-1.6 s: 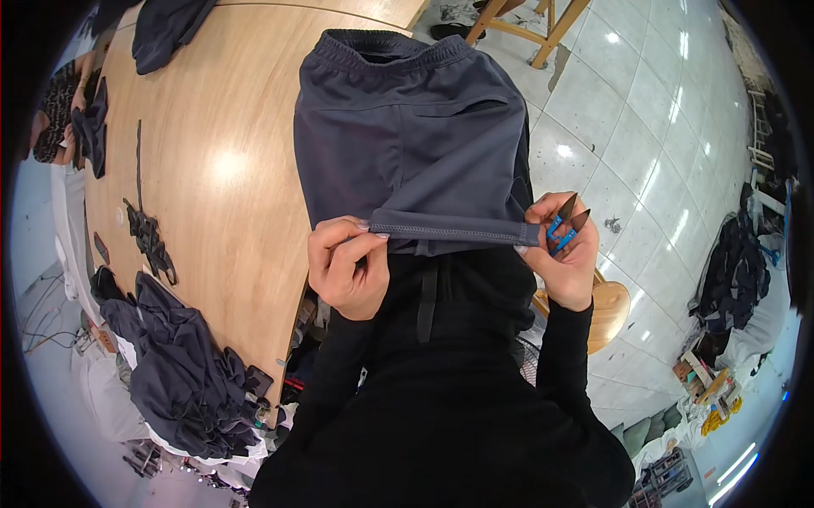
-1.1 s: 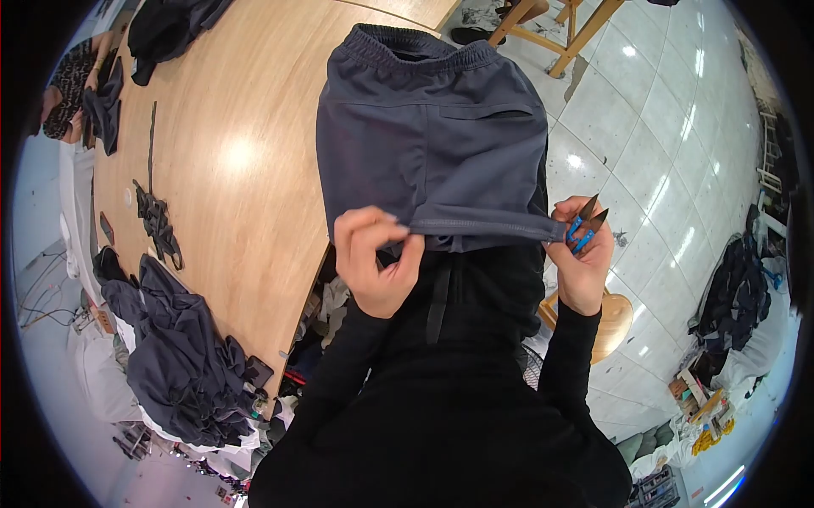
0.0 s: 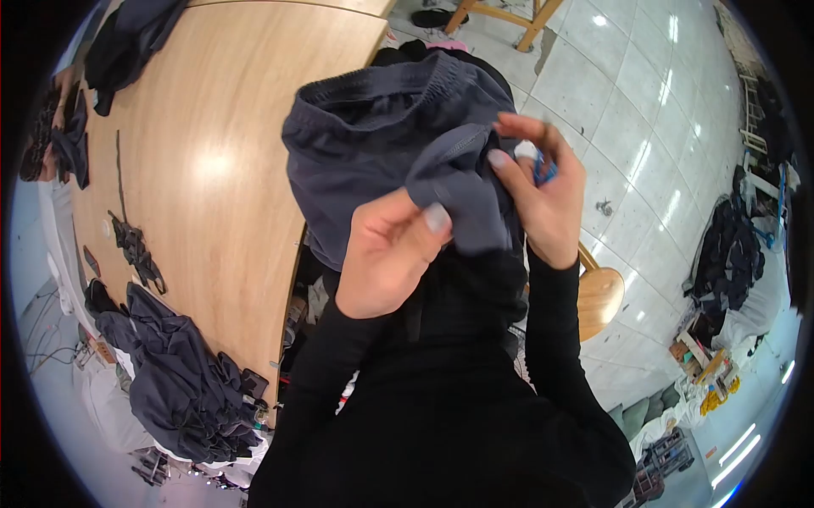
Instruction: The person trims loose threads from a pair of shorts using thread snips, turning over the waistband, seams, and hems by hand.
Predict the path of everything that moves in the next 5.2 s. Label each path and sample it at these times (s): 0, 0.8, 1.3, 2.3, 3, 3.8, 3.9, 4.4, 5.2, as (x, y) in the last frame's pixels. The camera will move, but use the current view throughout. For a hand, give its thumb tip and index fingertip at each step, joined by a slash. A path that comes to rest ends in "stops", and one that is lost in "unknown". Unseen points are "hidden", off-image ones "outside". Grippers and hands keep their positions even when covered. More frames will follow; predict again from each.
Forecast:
blue thread snips: (544, 169) (519, 231) (527, 227) (503, 243) stops
left hand: (433, 209)/(464, 185) (446, 208)/(400, 137) (455, 210)/(398, 135) (458, 225)/(398, 142) (457, 226)/(393, 142) (455, 220)/(395, 141) (455, 221)/(396, 141) (454, 224)/(400, 145) (456, 222)/(442, 189)
right hand: (504, 155)/(507, 124) (476, 235)/(482, 218) (526, 231)/(512, 216) (470, 239)/(493, 227) (472, 237)/(494, 228) (476, 233)/(495, 229) stops

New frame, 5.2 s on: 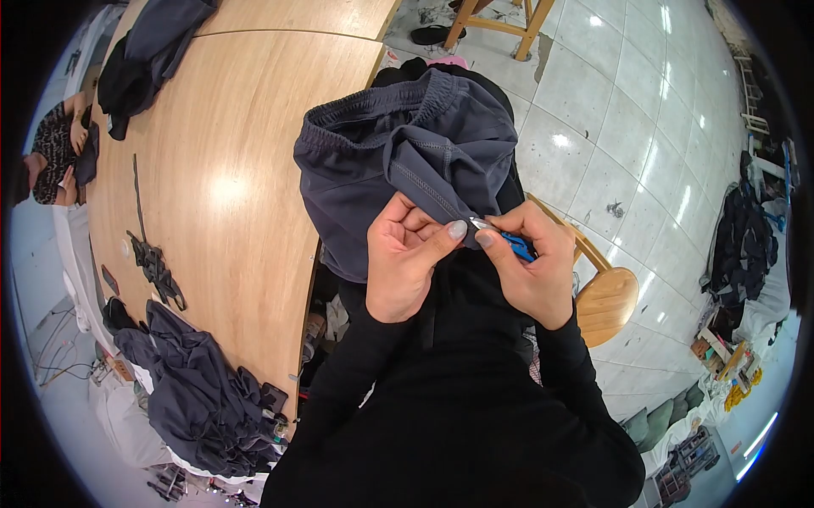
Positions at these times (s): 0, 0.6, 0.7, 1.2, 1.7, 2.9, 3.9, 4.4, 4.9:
left hand: (456, 225)/(442, 196) (456, 227)/(444, 200) (457, 228)/(445, 201) (459, 229)/(448, 203) (449, 224)/(447, 201) (453, 228)/(446, 203) (456, 231)/(449, 205) (438, 216)/(444, 201) (448, 228)/(444, 206)

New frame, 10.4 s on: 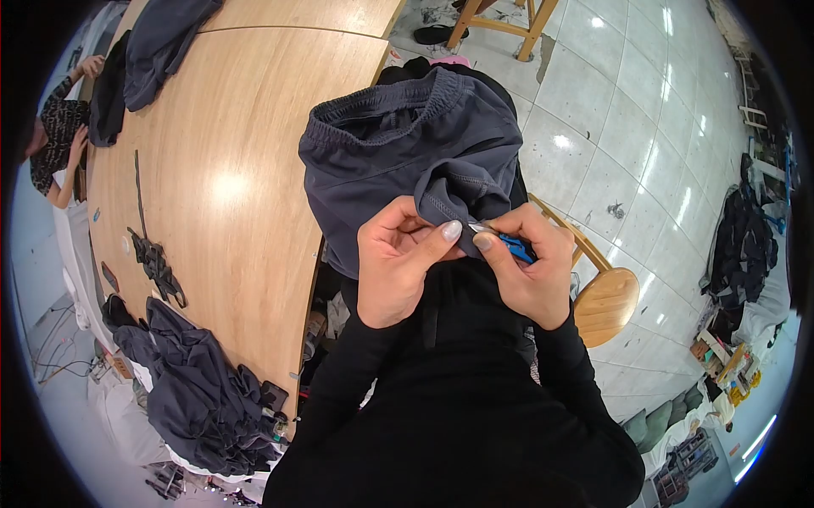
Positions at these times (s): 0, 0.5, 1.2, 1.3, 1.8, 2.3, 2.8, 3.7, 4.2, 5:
blue thread snips: (505, 240) (505, 241) (504, 239) (504, 240) (503, 240) (504, 240) (524, 228) (558, 222) (522, 270) (557, 191)
left hand: (453, 226)/(448, 211) (451, 226)/(422, 193) (453, 227)/(408, 185) (455, 228)/(407, 186) (453, 232)/(405, 193) (455, 233)/(408, 194) (455, 234)/(420, 191) (449, 213)/(463, 192) (444, 205)/(455, 179) (437, 206)/(455, 186)
right hand: (477, 236)/(494, 232) (475, 237)/(493, 232) (474, 235)/(492, 231) (472, 235)/(492, 231) (472, 236)/(491, 230) (473, 236)/(492, 230) (497, 224)/(508, 209) (531, 196)/(538, 177) (488, 269)/(495, 258) (541, 198)/(535, 174)

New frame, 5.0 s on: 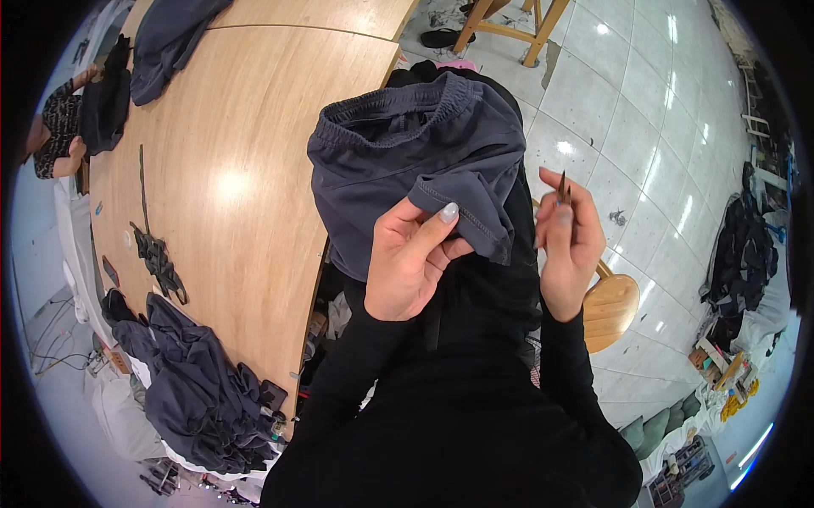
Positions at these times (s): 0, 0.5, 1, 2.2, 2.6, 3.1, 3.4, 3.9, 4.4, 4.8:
blue thread snips: (563, 197) (521, 254) (521, 251) (517, 251) stops
left hand: (446, 209)/(464, 190) (468, 230)/(467, 199) (471, 238)/(464, 199) (468, 239)/(458, 200) (470, 239)/(459, 200) (471, 239)/(461, 202) (472, 240)/(460, 205) (471, 240)/(463, 208) stops
right hand: (548, 204)/(542, 180) (493, 253)/(515, 235) (493, 248)/(514, 236) (488, 245)/(509, 237) stops

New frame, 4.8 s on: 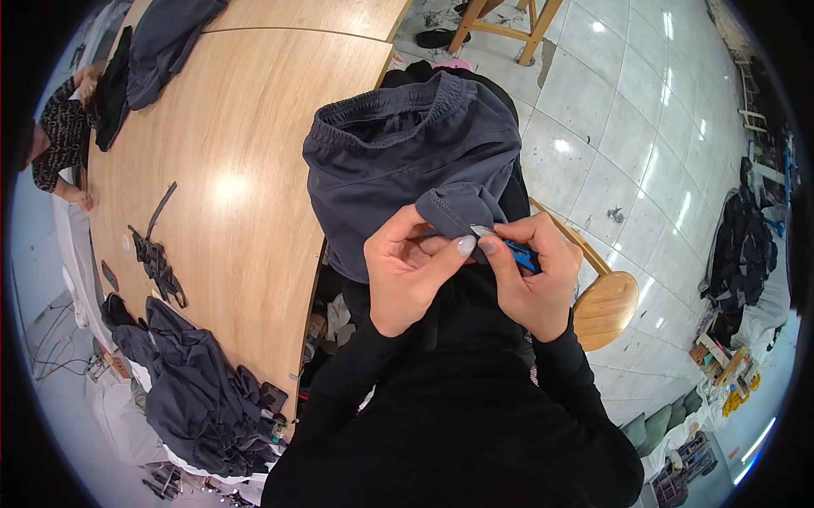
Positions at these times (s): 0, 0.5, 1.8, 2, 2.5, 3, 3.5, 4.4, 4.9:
blue thread snips: (510, 248) (512, 249) (511, 248) (511, 247) (510, 248) (510, 246) (526, 237) (596, 201) (488, 246)
left hand: (464, 240)/(456, 210) (456, 230)/(455, 212) (461, 237)/(455, 214) (461, 237)/(455, 214) (461, 240)/(457, 213) (461, 240)/(457, 214) (458, 236)/(452, 211) (434, 226)/(434, 203) (394, 215)/(395, 204)
right hand: (481, 239)/(504, 231) (483, 241)/(506, 233) (482, 238)/(504, 231) (479, 239)/(503, 231) (480, 238)/(502, 231) (480, 238)/(501, 229) (493, 228)/(514, 215) (584, 167)/(583, 166) (455, 257)/(453, 245)

